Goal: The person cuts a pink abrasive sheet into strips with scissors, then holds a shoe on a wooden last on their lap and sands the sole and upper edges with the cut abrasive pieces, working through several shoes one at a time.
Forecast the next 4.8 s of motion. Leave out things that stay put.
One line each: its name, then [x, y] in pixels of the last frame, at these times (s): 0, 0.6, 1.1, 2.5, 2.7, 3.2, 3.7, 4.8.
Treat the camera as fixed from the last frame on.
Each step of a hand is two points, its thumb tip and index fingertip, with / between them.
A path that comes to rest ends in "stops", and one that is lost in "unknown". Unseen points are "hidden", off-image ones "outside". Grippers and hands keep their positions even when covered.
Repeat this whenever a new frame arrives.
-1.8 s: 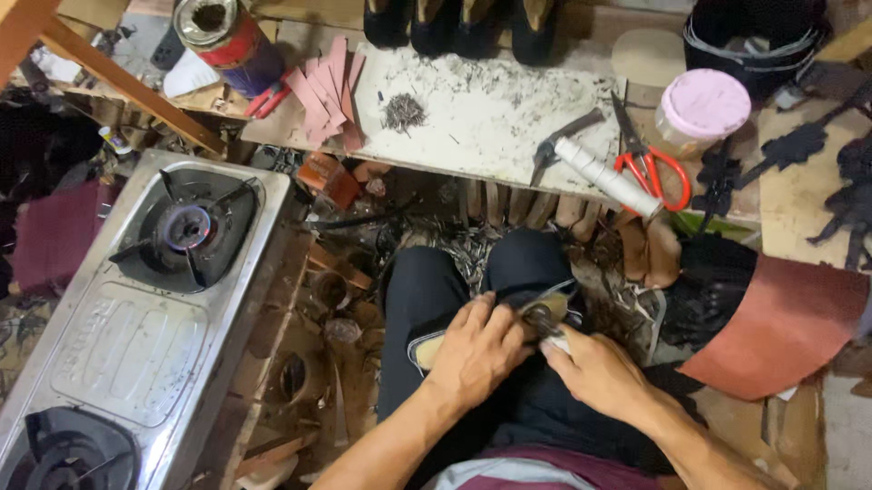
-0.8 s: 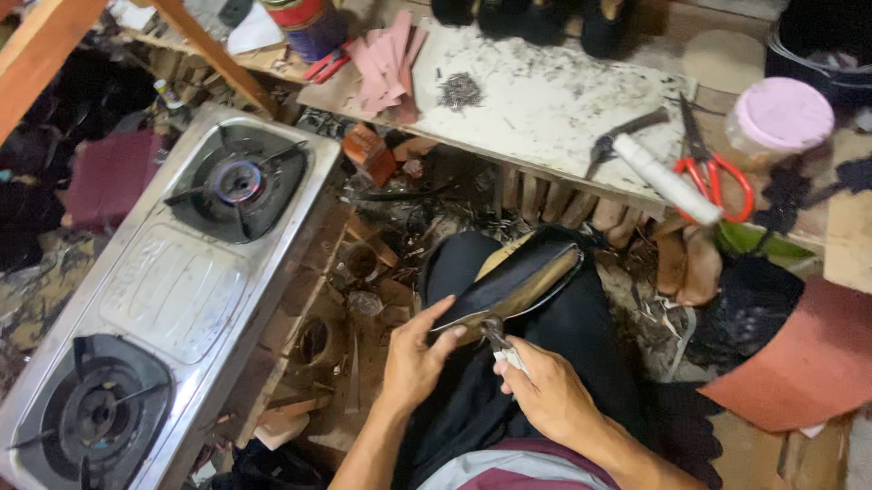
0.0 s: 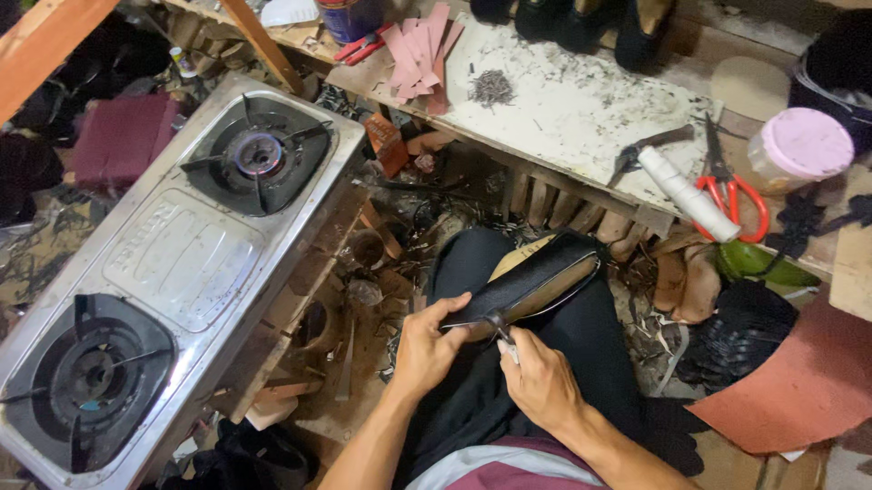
black shoe on a wooden last: [523, 290] [529, 281] [525, 284] [460, 374] [489, 361] [518, 329] [566, 342] [567, 350]
lasting pliers with white-wrapped handles: [507, 342] [511, 336] [521, 358] [570, 247] [555, 157] [578, 177] [604, 313] [607, 326]
left hand: [462, 329]/[465, 296] [489, 303]/[485, 279] [472, 332]/[472, 277] [418, 352]/[437, 310] [471, 324]/[464, 289] [518, 310]/[507, 269] [580, 323]/[572, 275] [583, 334]/[573, 279]
right hand: [501, 348]/[506, 332] [522, 360]/[527, 350] [516, 367]/[527, 371] [576, 262]/[573, 254] [563, 172]/[573, 181] [572, 191]/[584, 189] [638, 340]/[608, 305] [652, 353]/[613, 299]

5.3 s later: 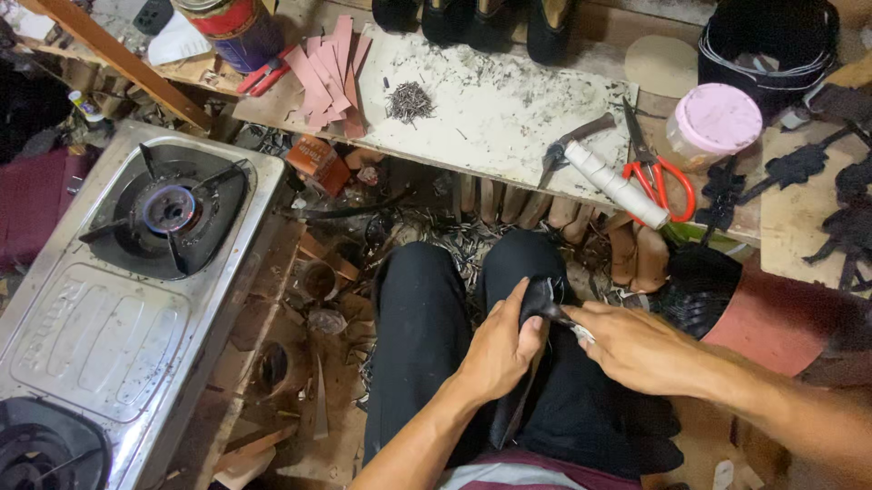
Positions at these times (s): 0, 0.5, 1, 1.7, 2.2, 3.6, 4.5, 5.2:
black shoe on a wooden last: [523, 357] [521, 353] [523, 354] [532, 358] [526, 358] [532, 365] [521, 368] [520, 376]
lasting pliers with white-wrapped handles: [571, 325] [573, 326] [567, 324] [578, 324] [576, 325] [572, 344] [558, 353] [557, 370]
left hand: [536, 323]/[521, 280] [531, 316]/[521, 279] [531, 313]/[523, 279] [541, 317]/[532, 289] [541, 314]/[532, 287] [542, 319]/[547, 293] [525, 330]/[526, 300] [522, 344]/[523, 312]
right hand: [586, 349]/[559, 309] [575, 342]/[556, 313] [585, 341]/[561, 298] [586, 341]/[570, 307] [586, 345]/[568, 311] [586, 362]/[579, 320] [560, 369]/[558, 351] [562, 390]/[560, 376]

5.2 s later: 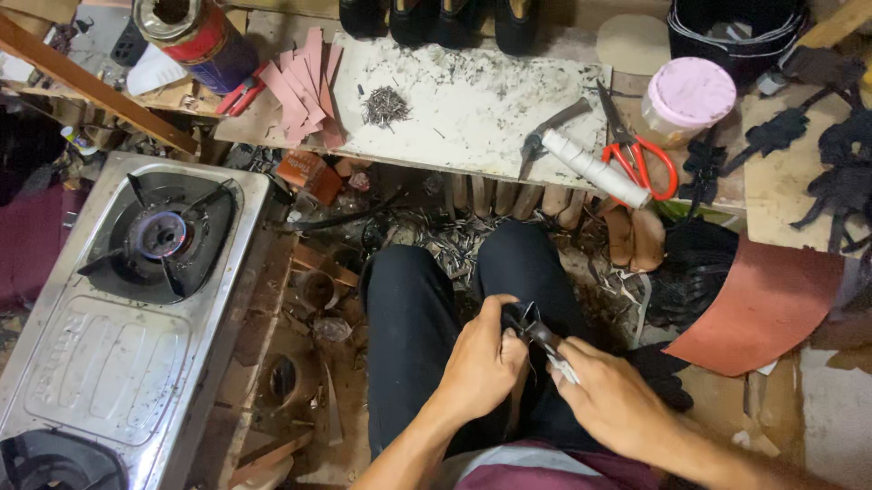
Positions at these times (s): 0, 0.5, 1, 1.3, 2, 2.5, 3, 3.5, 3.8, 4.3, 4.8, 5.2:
black shoe on a wooden last: [512, 365] [515, 369] [505, 366] [497, 366] [497, 352] [489, 341] stops
lasting pliers with white-wrapped handles: [553, 355] [558, 350] [530, 360] [517, 366] [552, 419] stops
hammer with white-wrapped handle: [582, 159] [582, 159] [582, 159] [582, 159] [582, 159] [675, 141] [649, 306] [535, 297] [561, 309] [546, 305] [624, 344] [678, 343]
left hand: [512, 333]/[511, 301] [513, 334]/[512, 300] [498, 337]/[503, 301] [484, 345]/[489, 313] [488, 286]/[501, 276] [453, 256]/[494, 266] [447, 252]/[496, 269] [445, 247]/[495, 263] stops
right hand: [556, 374]/[553, 361] [560, 370]/[547, 346] [540, 383]/[537, 338] [527, 388]/[522, 339] [579, 213]/[590, 178] [624, 202]/[635, 190] [563, 297]/[559, 305] [535, 318]/[546, 311] [513, 323]/[525, 311] [535, 336]/[541, 316] [548, 356]/[550, 332] [649, 362]/[620, 337]

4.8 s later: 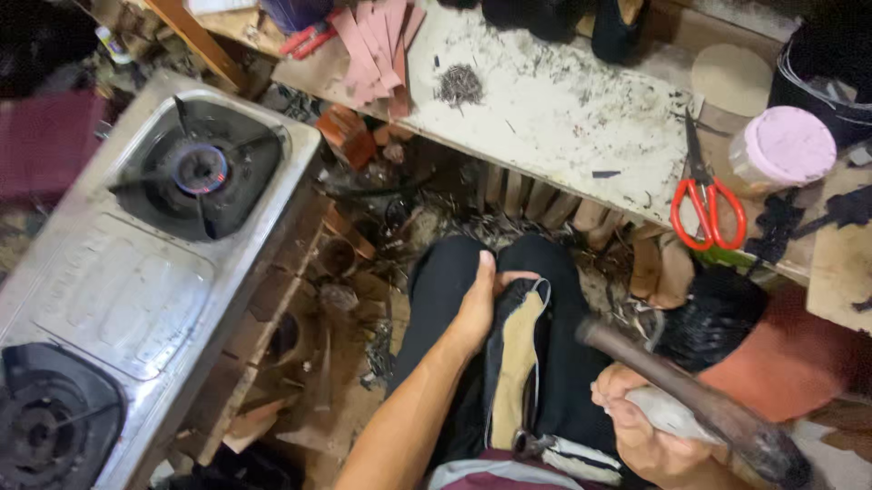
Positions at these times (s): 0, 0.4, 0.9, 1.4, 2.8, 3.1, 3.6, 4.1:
black shoe on a wooden last: [515, 362] [516, 363] [515, 362] [517, 371] [575, 408] [572, 405] [536, 361] [496, 346]
lasting pliers with white-wrapped handles: [567, 456] [567, 456] [567, 456] [567, 456] [634, 435] [642, 417] [593, 380] [528, 363]
hammer with white-wrapped handle: [679, 408] [762, 434] [630, 306] [682, 182] [689, 205] stops
left hand: [485, 253]/[540, 281] [488, 253]/[540, 282] [489, 253]/[537, 275] [541, 316]/[527, 285] [587, 422]/[576, 362] [586, 422]/[577, 365] [551, 376]/[530, 312] [491, 329]/[499, 285]
right hand: [593, 401]/[599, 376] [727, 446]/[696, 411] [595, 328]/[594, 324] [668, 207]/[695, 168] [638, 453]/[613, 428] [660, 451]/[623, 399] [604, 399]/[595, 339] [549, 357]/[533, 308]

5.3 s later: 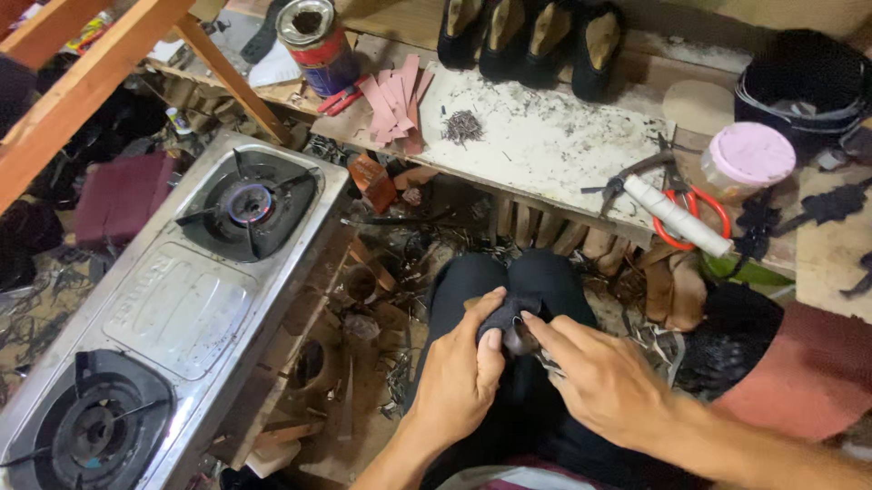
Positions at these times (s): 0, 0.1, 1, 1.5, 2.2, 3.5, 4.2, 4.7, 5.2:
black shoe on a wooden last: [501, 327] [507, 324] [499, 316] [507, 324] [510, 335] [515, 342] stops
lasting pliers with white-wrapped handles: [538, 354] [549, 355] [531, 337] [533, 357] [531, 376] [559, 392] [547, 387] [539, 391] [536, 409]
left hand: [494, 330]/[498, 290] [498, 339]/[499, 299] [487, 318]/[494, 287] [494, 329]/[494, 295] [499, 344]/[499, 307] [518, 378]/[510, 331] [502, 364]/[503, 326] [504, 365]/[503, 325] [507, 374]/[505, 336]
right hand: [551, 378]/[529, 313] [568, 389]/[534, 331] [548, 348]/[529, 298] [555, 371]/[541, 316] [537, 390]/[528, 340] [563, 414]/[560, 401] [551, 416]/[533, 370] [545, 413]/[537, 363] [533, 417]/[528, 381]

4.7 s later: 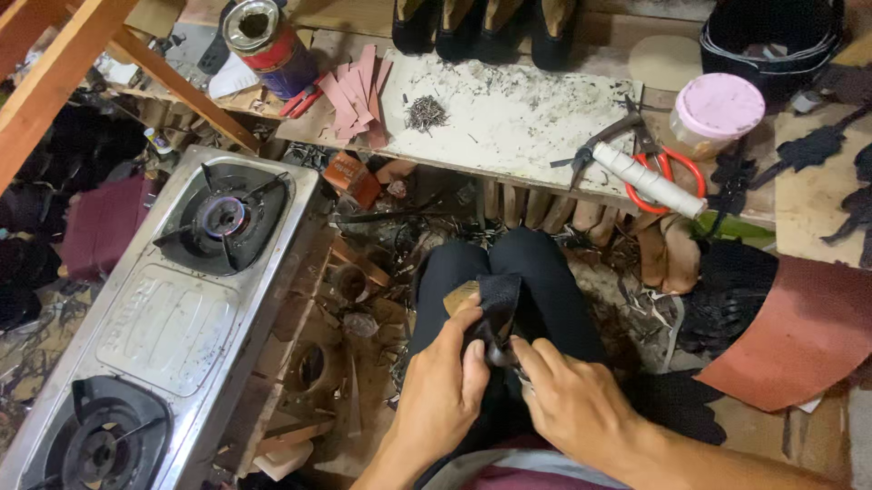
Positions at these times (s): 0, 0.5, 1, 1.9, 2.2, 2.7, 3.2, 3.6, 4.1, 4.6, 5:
black shoe on a wooden last: [486, 320] [484, 322] [481, 328] [482, 330] [482, 330] [474, 321] [459, 330] [469, 358] [488, 348] [495, 341] [502, 330]
lasting pliers with white-wrapped handles: [518, 369] [516, 386] [515, 401] [503, 414] [516, 424] [494, 403] [504, 444] [513, 431] [533, 428] stops
left hand: [477, 347]/[474, 307] [479, 355]/[475, 317] [472, 370]/[472, 330] [468, 375]/[469, 337] [468, 390]/[469, 349] [453, 368]/[459, 343] [424, 356]/[433, 332] [451, 302]/[445, 297] [487, 285]/[490, 286] [504, 268]/[505, 273] [508, 234]/[526, 256]
right hand: [528, 389]/[517, 341] [516, 395]/[509, 359] [506, 424]/[496, 402] [501, 425]/[504, 409] [516, 433]/[513, 446] [488, 413]/[497, 416] [509, 451]/[524, 447] [510, 423]/[508, 381] [505, 309]/[492, 287] [506, 291]/[506, 275] [616, 177]/[621, 154]

